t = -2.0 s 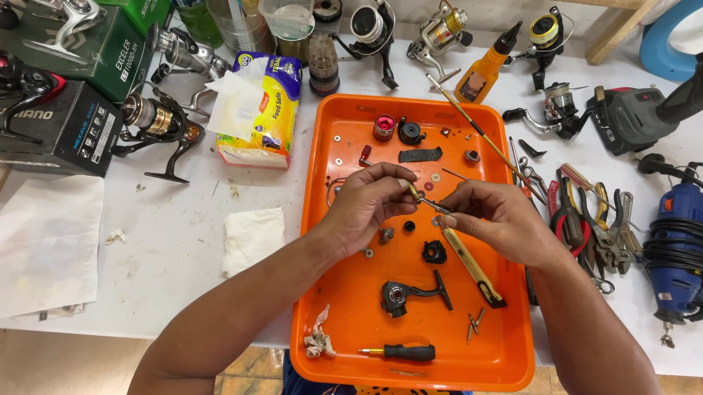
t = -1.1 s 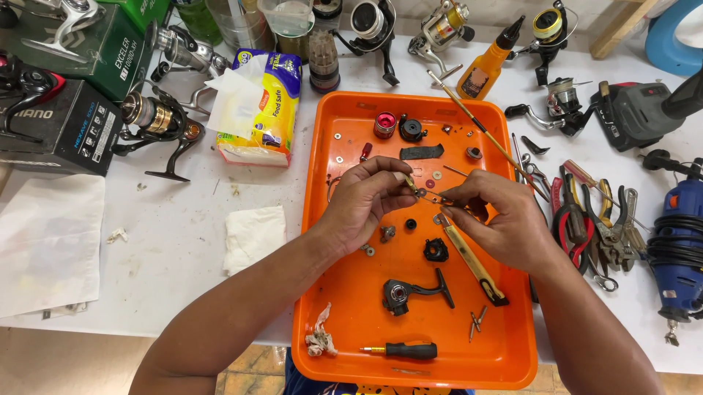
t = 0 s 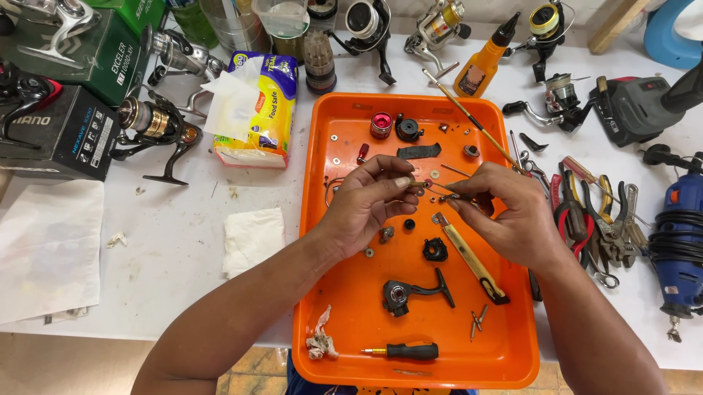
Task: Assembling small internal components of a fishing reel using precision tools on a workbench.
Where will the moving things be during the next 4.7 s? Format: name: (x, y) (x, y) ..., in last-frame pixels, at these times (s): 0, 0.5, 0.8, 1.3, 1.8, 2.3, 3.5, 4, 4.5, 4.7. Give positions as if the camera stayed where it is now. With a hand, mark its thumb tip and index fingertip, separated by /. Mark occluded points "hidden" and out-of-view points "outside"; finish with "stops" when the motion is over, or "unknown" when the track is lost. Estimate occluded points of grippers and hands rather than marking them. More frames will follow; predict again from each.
metal tweezers: (453, 195) (458, 198) (459, 206) (457, 203) (456, 203) (456, 198) (440, 202) (418, 234) (428, 210) (430, 211)
small brass shaft: (415, 184) (414, 191) (415, 194) (416, 194) (418, 193) (419, 193) (405, 175) (387, 174) (380, 194) (390, 200)
left hand: (404, 182)/(409, 169) (403, 185)/(408, 165) (403, 187)/(407, 165) (403, 187)/(403, 162) (402, 186)/(402, 162) (404, 188)/(405, 168) (389, 169)/(390, 155) (373, 163)/(374, 144) (366, 182)/(369, 164) (374, 191)/(376, 172)
right hand: (450, 201)/(450, 190) (453, 208)/(454, 191) (449, 212)/(451, 198) (449, 211)/(451, 197) (448, 209)/(450, 197) (452, 205)/(455, 194) (436, 208)/(433, 195) (410, 238)/(409, 228) (429, 222)/(428, 201) (429, 220)/(433, 200)

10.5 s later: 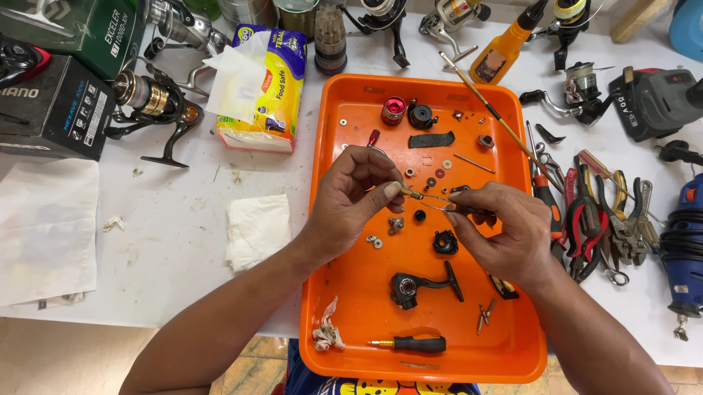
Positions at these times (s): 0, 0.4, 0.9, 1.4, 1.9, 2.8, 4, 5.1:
metal tweezers: (451, 204) (451, 205) (450, 205) (459, 197) (458, 192) (459, 193) (459, 211) (448, 226)
small brass shaft: (412, 193) (413, 194) (412, 194) (405, 190) (404, 207) (401, 235) stops
small silver gear: (378, 244) (378, 244) (378, 244) (378, 244) (378, 243) (377, 242) (399, 220) (409, 224)
left hand: (394, 186)/(389, 167) (395, 188)/(389, 168) (394, 188)/(389, 168) (394, 186)/(390, 163) (407, 242)/(426, 226) (375, 251)/(381, 230) (394, 226)/(403, 207) (401, 226)/(408, 212)
right hand: (450, 208)/(455, 194) (450, 208)/(454, 194) (450, 208)/(453, 194) (459, 207)/(464, 191) (458, 202)/(465, 185) (456, 200)/(464, 184) (456, 215)/(460, 204) (442, 223)/(442, 219)

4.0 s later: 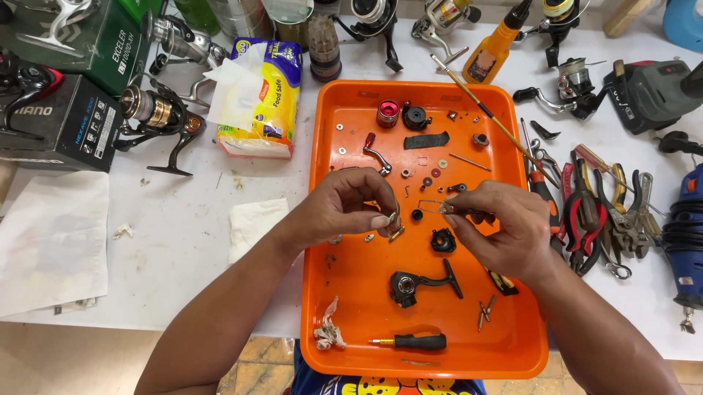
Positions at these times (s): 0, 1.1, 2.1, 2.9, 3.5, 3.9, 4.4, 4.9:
metal tweezers: (449, 207) (439, 223) (443, 207) (454, 194) (485, 182) (436, 208) stops
small silver gear: (391, 218) (402, 222) hidden hidden (382, 256) stops
black reel body with foot: (417, 283) (417, 283) (417, 283) (423, 281) (406, 185) stops
left hand: (387, 224)/(395, 206) (394, 225)/(400, 210) (384, 259)/(385, 254) (401, 308)/(424, 298) (384, 193)/(400, 174) (377, 196)/(395, 154) (380, 202)/(397, 155) (382, 205)/(399, 157)
right hand: (447, 212)/(450, 200) (433, 219)/(432, 216) (442, 210)/(444, 203) (452, 205)/(455, 188) (476, 187)/(484, 179) (435, 209)/(437, 202) stops

